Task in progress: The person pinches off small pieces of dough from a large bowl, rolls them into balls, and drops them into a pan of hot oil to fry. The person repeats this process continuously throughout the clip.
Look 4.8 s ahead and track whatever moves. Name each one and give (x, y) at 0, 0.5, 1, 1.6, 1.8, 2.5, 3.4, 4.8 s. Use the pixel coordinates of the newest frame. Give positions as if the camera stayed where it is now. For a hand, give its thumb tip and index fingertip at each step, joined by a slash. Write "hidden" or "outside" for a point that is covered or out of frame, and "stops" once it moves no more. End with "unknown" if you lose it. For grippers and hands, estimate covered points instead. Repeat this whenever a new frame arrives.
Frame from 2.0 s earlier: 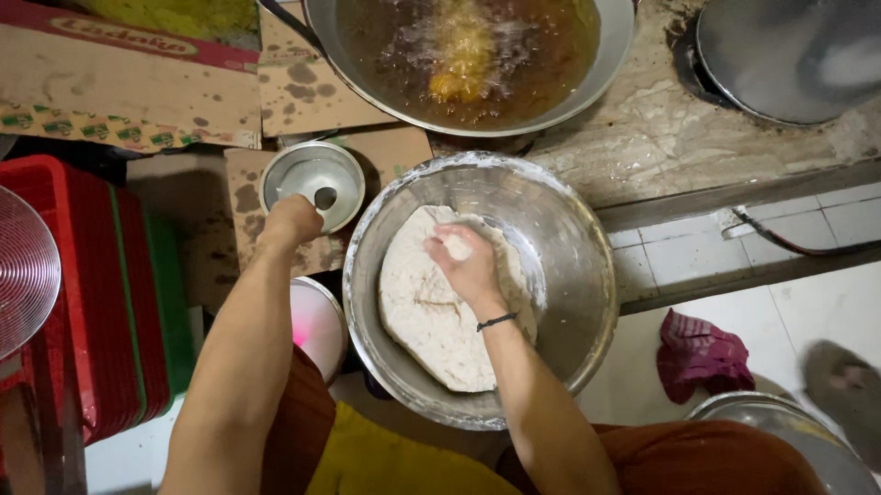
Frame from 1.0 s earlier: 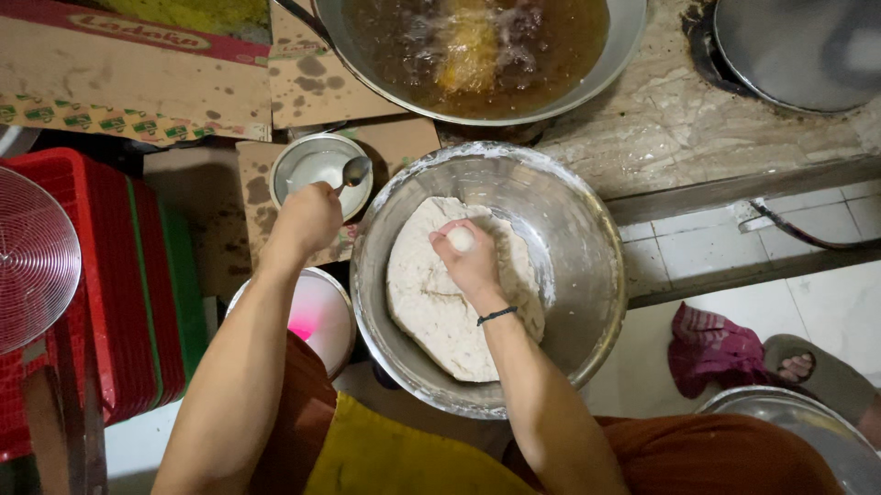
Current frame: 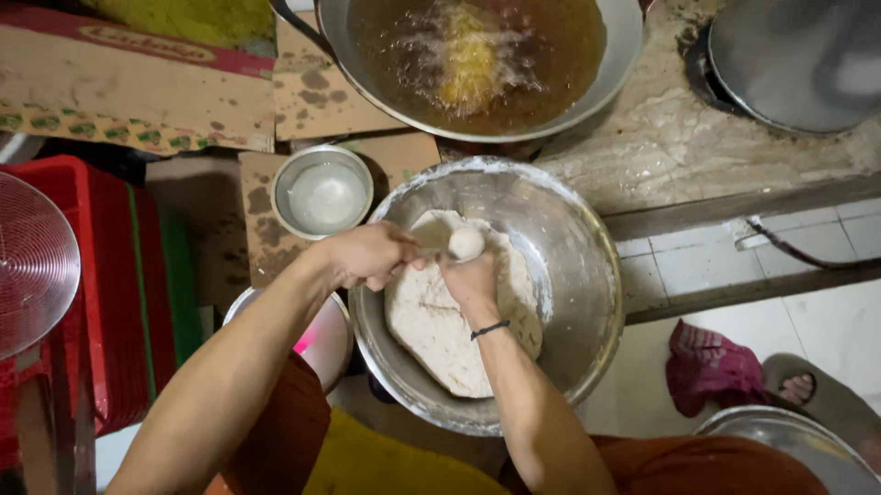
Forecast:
metal spoon: (438, 250) (426, 82) (361, 126) (326, 207) (332, 206) (335, 202) (444, 253) (331, 168)
small dough ball: (465, 243) (433, 81) hidden hidden hidden hidden hidden hidden
left hand: (414, 250)/(421, 268) (413, 87)/(408, 87) (341, 167)/(335, 168) (324, 225)/(310, 227) (332, 222)/(317, 224) (321, 221)/(314, 224) (421, 277)/(419, 276) (312, 194)/(314, 204)
right hand: (437, 253)/(454, 255) (439, 262)/(451, 261) (466, 287)/(483, 265) (458, 253)/(448, 269) (437, 257)/(450, 249) (421, 259)/(441, 242) (453, 261)/(454, 257) (414, 288)/(417, 272)

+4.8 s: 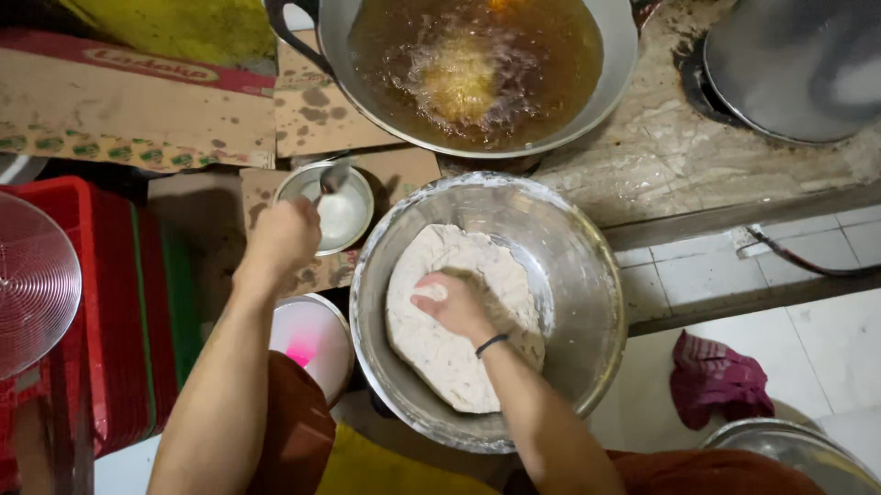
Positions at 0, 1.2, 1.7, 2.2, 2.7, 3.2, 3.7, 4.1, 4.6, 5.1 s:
metal spoon: (329, 184) (343, 211) (382, 235) (422, 241) (434, 267) (431, 122) (396, 124) (314, 212) (326, 222) (338, 206)
small dough ball: hidden (450, 269) (454, 265) (453, 263) (454, 260) (454, 114) (470, 118) hidden hidden hidden
left hand: (310, 211)/(313, 220) (328, 232)/(326, 234) (382, 265)/(379, 264) (397, 282)/(398, 272) (415, 282)/(416, 283) (405, 133)/(413, 150) (365, 180)/(367, 171) (306, 229)/(299, 235) (324, 233)/(310, 236) (319, 228)/(319, 229)
right hand: (412, 302)/(416, 286) (415, 265)/(430, 259) (423, 259)/(426, 251) (424, 259)/(434, 253) (443, 270)/(446, 267) (445, 253)/(460, 282) (427, 292)/(454, 265) (443, 253)/(452, 262) (417, 271)/(437, 260) (419, 262)/(433, 261)

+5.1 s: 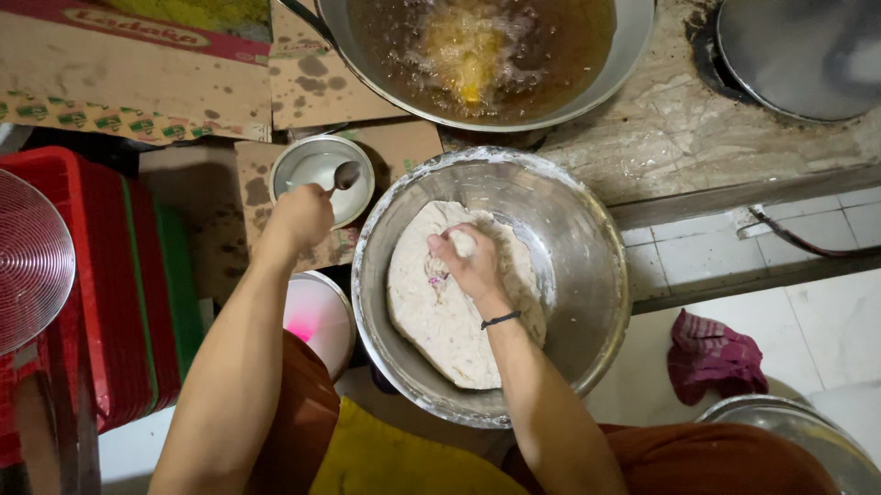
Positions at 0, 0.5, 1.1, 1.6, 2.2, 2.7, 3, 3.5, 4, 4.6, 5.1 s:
metal spoon: (341, 180) (432, 210) (379, 211) (445, 230) (437, 227) (427, 75) (387, 98) (326, 199) (339, 193) (365, 176) (445, 221)
small dough ball: (461, 242) (464, 239) (460, 240) (461, 236) (465, 214) (435, 73) hidden hidden hidden hidden hidden
small dough ball: hidden hidden hidden hidden hidden hidden hidden (455, 262) (467, 243) (467, 237) (465, 232)
left hand: (323, 203)/(323, 204) (405, 255)/(404, 248) (377, 234)/(376, 237) (417, 270)/(417, 264) (401, 240)/(415, 249) (412, 86)/(410, 94) (354, 144)/(358, 138) (323, 216)/(313, 217) (338, 214)/(321, 215) (344, 208)/(343, 206) (419, 261)/(420, 254)
right hand: (427, 238)/(441, 236) (430, 227)/(438, 229) (426, 238)/(438, 235) (441, 238)/(447, 245) (440, 247)/(446, 251) (419, 266)/(434, 239) (473, 273)/(486, 259) (467, 227)/(442, 248) (429, 240)/(447, 235) (432, 234)/(443, 232) (442, 234)/(455, 230)

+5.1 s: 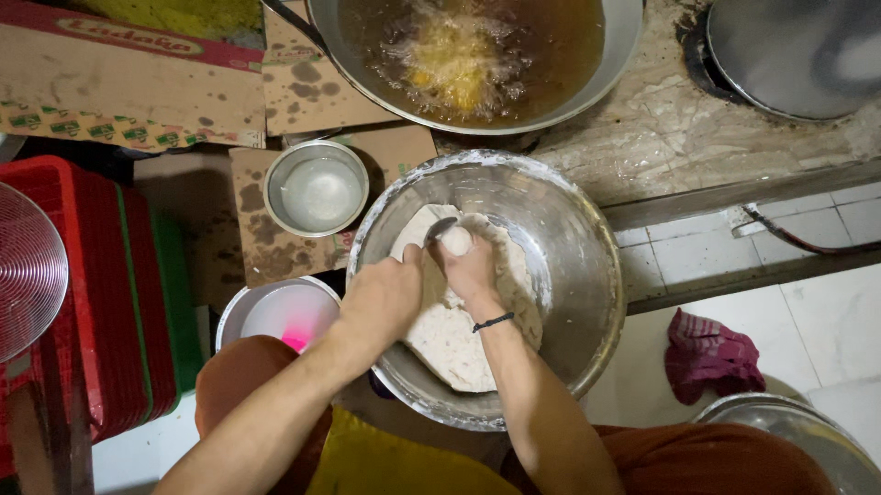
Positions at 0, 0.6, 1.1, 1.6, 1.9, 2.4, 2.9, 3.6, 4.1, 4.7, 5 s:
metal spoon: (434, 232) (436, 223) (415, 69) (319, 169) (319, 207) (331, 200) (336, 191) (433, 243) (449, 224) (471, 80) (348, 132)
small dough ball: (456, 241) (464, 210) hidden hidden hidden hidden hidden hidden hidden hidden hidden
small dough ball: hidden hidden hidden hidden (470, 267) (454, 252) (454, 251) (452, 243) (483, 217) (497, 95) hidden
left hand: (408, 273)/(409, 265) (404, 240)/(416, 250) (394, 99)/(399, 103) (305, 196)/(305, 200) (318, 222)/(308, 226) (321, 217)/(313, 223) (320, 211)/(321, 214) (411, 269)/(407, 270) (415, 233)/(430, 250) (447, 113)/(448, 115) (327, 169)/(329, 182)
right hand: (433, 244)/(446, 239) (438, 247)/(443, 252) (415, 318)/(404, 286) (438, 286)/(453, 287) (472, 242)/(462, 252) (418, 261)/(440, 225) (421, 247)/(433, 229) (432, 247)/(437, 250) (444, 250)/(449, 252) (394, 328)/(403, 300) (456, 282)/(474, 261)

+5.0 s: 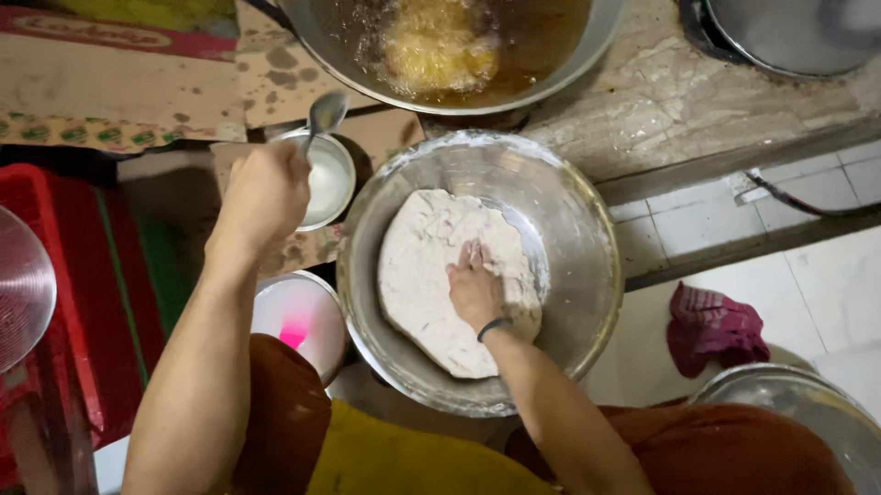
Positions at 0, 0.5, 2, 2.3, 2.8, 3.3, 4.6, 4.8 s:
metal spoon: (321, 121) (303, 201) (422, 238) (438, 193) (440, 66) (274, 155) (333, 177) (393, 205)
small dough ball: hidden (445, 259) (442, 231) (469, 179) (466, 77) hidden hidden hidden
left hand: (301, 162)/(305, 174) (305, 218)/(287, 220) (401, 266)/(404, 267) (401, 208)/(423, 221) (420, 97)/(425, 99) (256, 199)/(266, 202) (314, 207)/(316, 206) (377, 258)/(376, 238)
right hand: (447, 269)/(465, 246) (449, 226)/(444, 235) (428, 241)/(435, 236) (432, 230)/(440, 235) (454, 232)/(464, 206) (396, 285)/(402, 263) (413, 229)/(423, 227) (405, 232)/(421, 225)

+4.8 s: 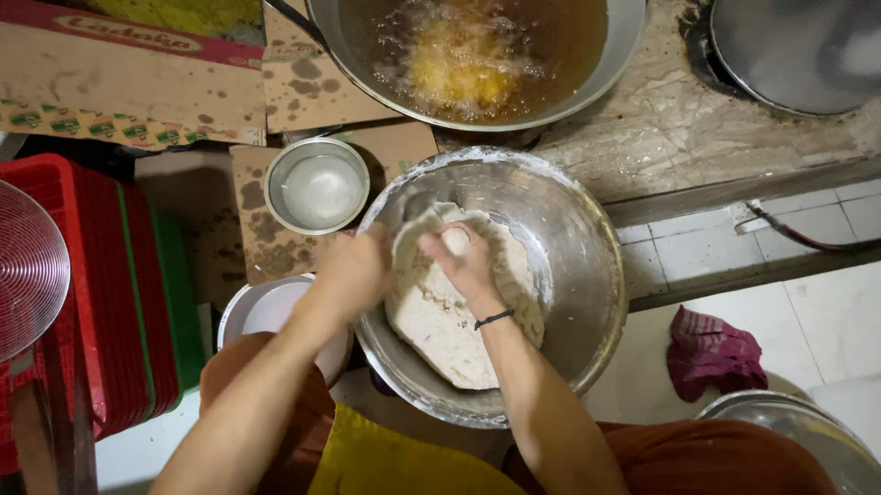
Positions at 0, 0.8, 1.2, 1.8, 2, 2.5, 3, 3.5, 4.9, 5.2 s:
metal spoon: (409, 213) (433, 246) (505, 88) (327, 106) (319, 182) (327, 200) (329, 191) (431, 214) (458, 89) (318, 152)
small dough ball: (454, 241) (462, 238) (514, 83) hidden hidden hidden hidden hidden hidden hidden
left hand: (391, 263)/(390, 245) (402, 247)/(408, 263) (498, 96)/(489, 100) (305, 155)/(307, 161) (306, 203)/(299, 209) (327, 223)/(308, 223) (311, 212)/(307, 216) (413, 258)/(405, 248) (436, 136)/(435, 125) (298, 191)/(299, 196)
right hand: (418, 241)/(434, 234) (429, 251)/(446, 244) (421, 259)/(435, 253) (426, 274)/(441, 267) (425, 257)/(423, 271) (429, 237)/(449, 230) (415, 251)/(436, 221) (439, 238)/(443, 220) (458, 281)/(455, 271) (431, 282)/(438, 277)

